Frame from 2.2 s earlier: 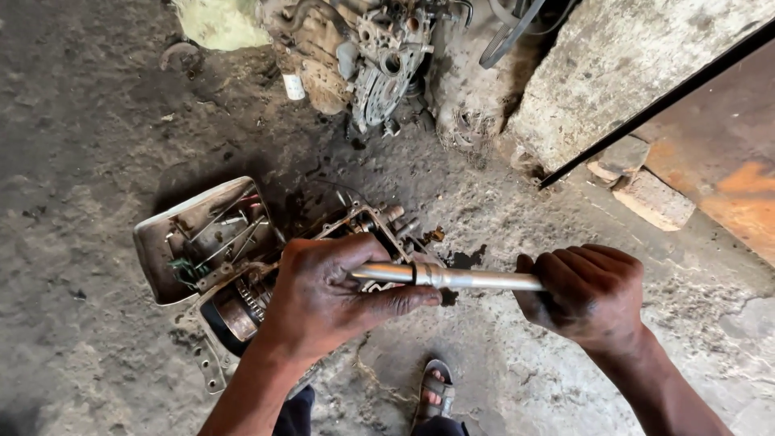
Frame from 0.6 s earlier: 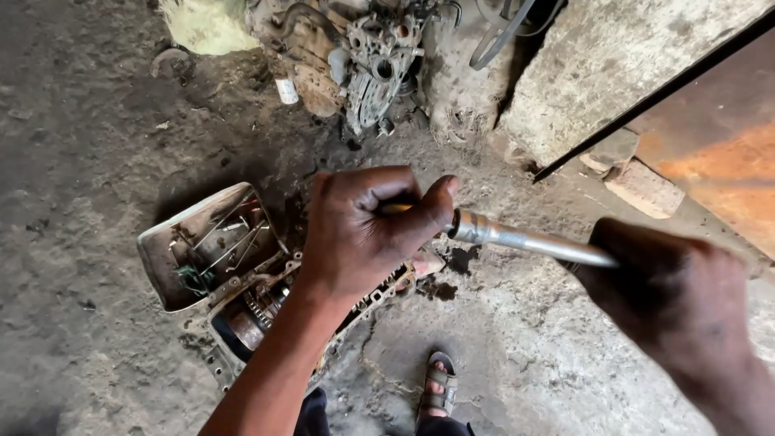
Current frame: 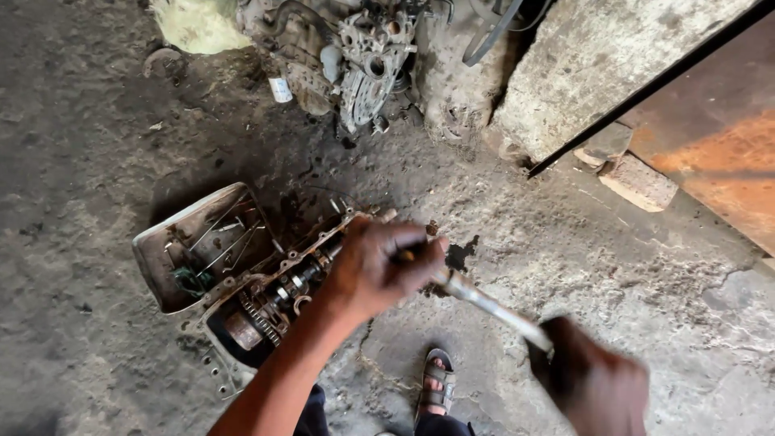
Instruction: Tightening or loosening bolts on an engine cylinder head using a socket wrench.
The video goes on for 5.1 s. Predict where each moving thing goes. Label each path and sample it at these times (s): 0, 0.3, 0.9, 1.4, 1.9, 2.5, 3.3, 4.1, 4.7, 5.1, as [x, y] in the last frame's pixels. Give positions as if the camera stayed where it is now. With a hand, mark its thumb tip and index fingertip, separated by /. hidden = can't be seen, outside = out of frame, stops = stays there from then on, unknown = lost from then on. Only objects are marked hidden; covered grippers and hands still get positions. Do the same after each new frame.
L-shaped socket wrench: [409, 257] [400, 248] [401, 261] [419, 240] [453, 188] [460, 221] [463, 223] [473, 221] [470, 184] [427, 219]
steel extension pipe: [499, 312] [496, 308] [483, 210] [484, 176] [607, 248] [612, 344] [578, 318] [556, 191] [475, 260] [304, 336]
left hand: [445, 253]/[434, 265] [424, 241]/[423, 256] [429, 245]/[403, 282] [455, 228]/[434, 255] [500, 169]/[484, 201] [513, 205]/[490, 230] [490, 196]/[488, 206] [506, 224]/[495, 229] [494, 184]/[475, 201] [480, 182]/[465, 189]
right hand: [521, 335]/[544, 348] [504, 335]/[534, 342] [484, 156]/[498, 183] [468, 121]/[506, 154] [591, 262]/[628, 283] [553, 356]/[590, 372] [522, 326]/[552, 348] [541, 147]/[557, 170] [471, 267]/[482, 255] [317, 342]/[324, 318]

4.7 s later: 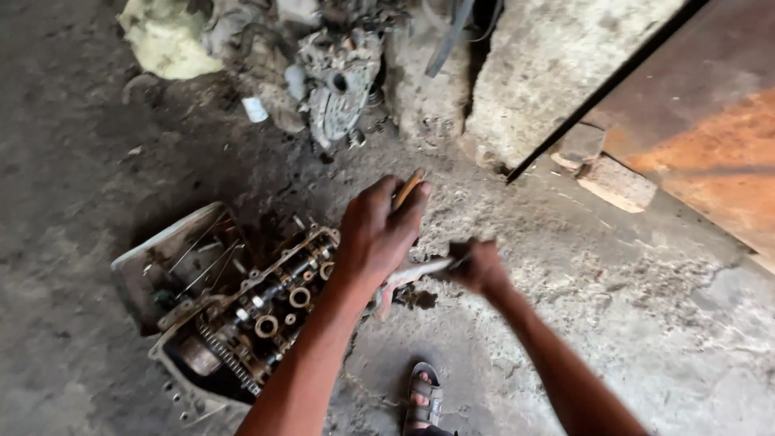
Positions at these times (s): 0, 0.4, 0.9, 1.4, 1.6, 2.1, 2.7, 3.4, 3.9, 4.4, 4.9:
L-shaped socket wrench: [407, 191] [360, 229] [344, 234] [337, 243] [335, 247] [342, 229] [349, 200] [358, 217] [370, 214] [381, 212] [355, 219]
steel extension pipe: [424, 269] [245, 357] [200, 359] [246, 330] [241, 334] [250, 333] [239, 347] stops
left hand: [429, 190]/[416, 209] [406, 190]/[399, 198] [394, 203]/[385, 204] [389, 212]/[381, 206] [386, 212]/[380, 207] [387, 220]/[383, 200] [399, 214]/[394, 190] [367, 228]/[368, 223] [367, 245]/[383, 235] [374, 240]/[375, 229] [359, 234]/[360, 222]
right hand: [438, 275]/[450, 262] [276, 360]/[286, 334] [241, 343]/[226, 329] [301, 327]/[270, 317] [295, 326]/[262, 319] [286, 334]/[270, 312] [416, 172]/[401, 163] [366, 241]/[361, 216] [297, 181]/[331, 178] [416, 171]/[409, 162] [361, 255]/[339, 237]

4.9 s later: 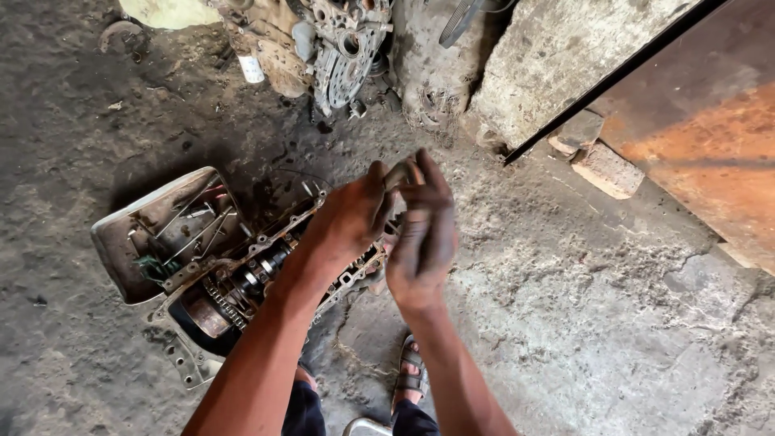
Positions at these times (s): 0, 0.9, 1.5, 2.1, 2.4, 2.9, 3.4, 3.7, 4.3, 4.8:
L-shaped socket wrench: [397, 179] [409, 185] [386, 191] [397, 184] [400, 187] [385, 183] [379, 196] [396, 192] [398, 184] [391, 179]
left hand: [392, 198]/[390, 186] [391, 215]/[385, 206] [380, 209]/[376, 198] [389, 209]/[383, 189] [393, 215]/[382, 210] [379, 208]/[371, 215] [381, 208]/[380, 210] [382, 222]/[389, 212] [386, 205]/[395, 197] [387, 201]/[394, 175]
right hand: [421, 211]/[392, 194] [456, 134]/[436, 122] [448, 198]/[434, 180] [462, 195]/[448, 178] [386, 126]/[393, 108] [461, 161]/[433, 151] [381, 192]/[377, 188] [416, 116]/[405, 119] [415, 99]/[404, 112] [458, 193]/[445, 166]

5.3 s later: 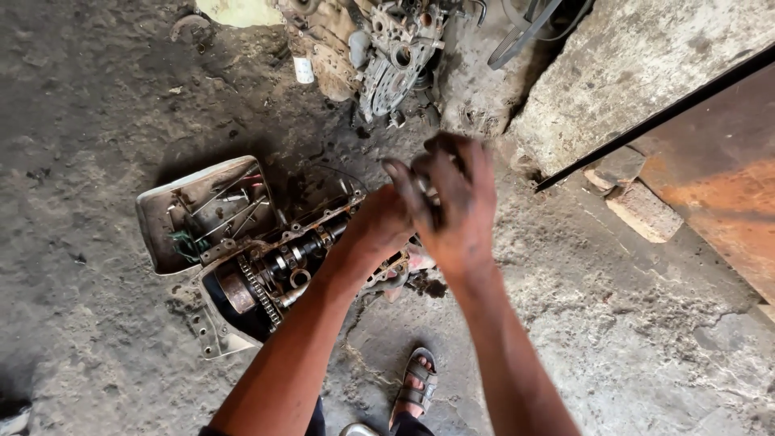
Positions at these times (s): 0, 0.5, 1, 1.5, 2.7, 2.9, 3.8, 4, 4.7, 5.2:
L-shaped socket wrench: [424, 191] [437, 192] [414, 200] [403, 196] [418, 201] [411, 210] [416, 209] [415, 194] [397, 210] [414, 195]
left hand: [436, 209]/[441, 202] [425, 209]/[420, 215] [422, 216]/[409, 214] [407, 227]/[401, 223] [383, 241]/[382, 231] [385, 241]/[388, 227] [386, 240]/[385, 231] [371, 233]/[380, 225] [379, 225]/[383, 224] [378, 233]/[380, 226]
right hand: [395, 169]/[415, 174] [452, 119]/[448, 110] [495, 196]/[473, 176] [379, 172]/[397, 174] [505, 144]/[471, 136] [386, 139]/[423, 146] [472, 172]/[466, 175] [514, 153]/[474, 152] [405, 142]/[428, 162] [482, 164]/[461, 155]

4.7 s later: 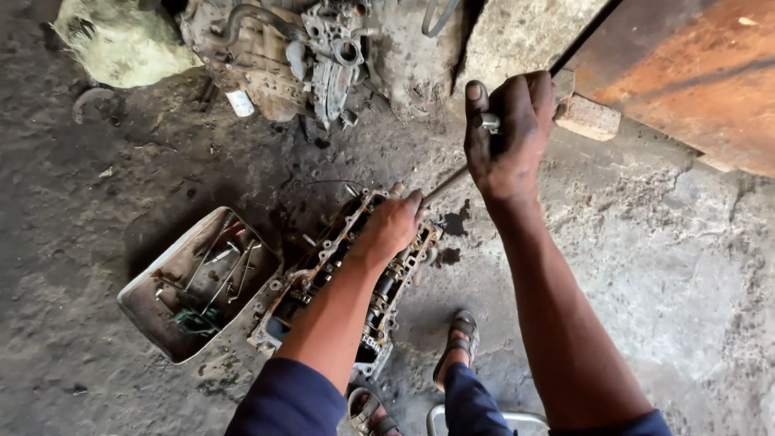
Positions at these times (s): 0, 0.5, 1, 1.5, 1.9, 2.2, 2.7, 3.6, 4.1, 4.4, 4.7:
L-shaped socket wrench: [451, 180] [459, 161] [450, 175] [469, 168] [470, 170] [458, 179] [437, 202] [435, 214] [413, 227] [427, 208] [441, 212]
left hand: [419, 207]/[419, 206] [419, 217]/[415, 211] [401, 225]/[403, 200] [397, 222]/[412, 205] [384, 248]/[417, 238] [363, 245]/[407, 243] [382, 256]/[384, 251] [377, 263]/[379, 254] [382, 257]/[381, 236] [381, 261]/[383, 243] [381, 262]/[379, 245]
right hand: [478, 103]/[490, 117] [555, 94]/[518, 99] [500, 42]/[481, 75] [528, 34]/[524, 48] [545, 26]/[548, 59] [527, 51]/[531, 77] [523, 135]/[510, 149] [429, 143]/[464, 140] [444, 136]/[454, 160] [522, 143]/[499, 154] [437, 141]/[455, 146]

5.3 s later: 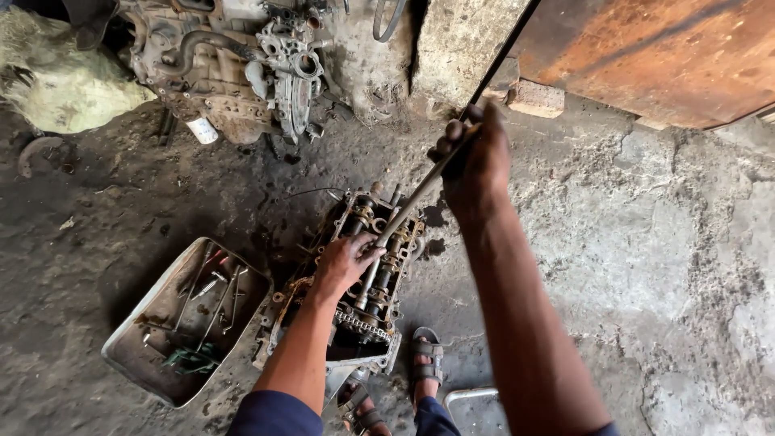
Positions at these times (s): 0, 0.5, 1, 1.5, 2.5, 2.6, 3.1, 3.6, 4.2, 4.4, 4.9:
L-shaped socket wrench: [424, 185] [410, 209] [413, 190] [414, 186] [415, 201] [420, 193] [410, 203] [414, 200] [418, 196] stops
left hand: [378, 253]/[374, 242] [373, 253]/[374, 234] [380, 243]/[373, 240] [376, 246]/[370, 245] [368, 251]/[387, 246] [368, 253]/[386, 252] [363, 261]/[373, 234] [365, 260]/[373, 233] [361, 262]/[374, 234] [364, 259]/[373, 234] [355, 266]/[371, 243]
right hand: [496, 102]/[472, 112] [435, 123]/[439, 140] [416, 87]/[412, 101] [505, 137]/[456, 125] [486, 90]/[466, 122] [438, 92]/[429, 101] [476, 128]/[468, 122] [398, 110]/[421, 136] [454, 67]/[444, 111] [402, 116]/[428, 118] [518, 111]/[485, 124]

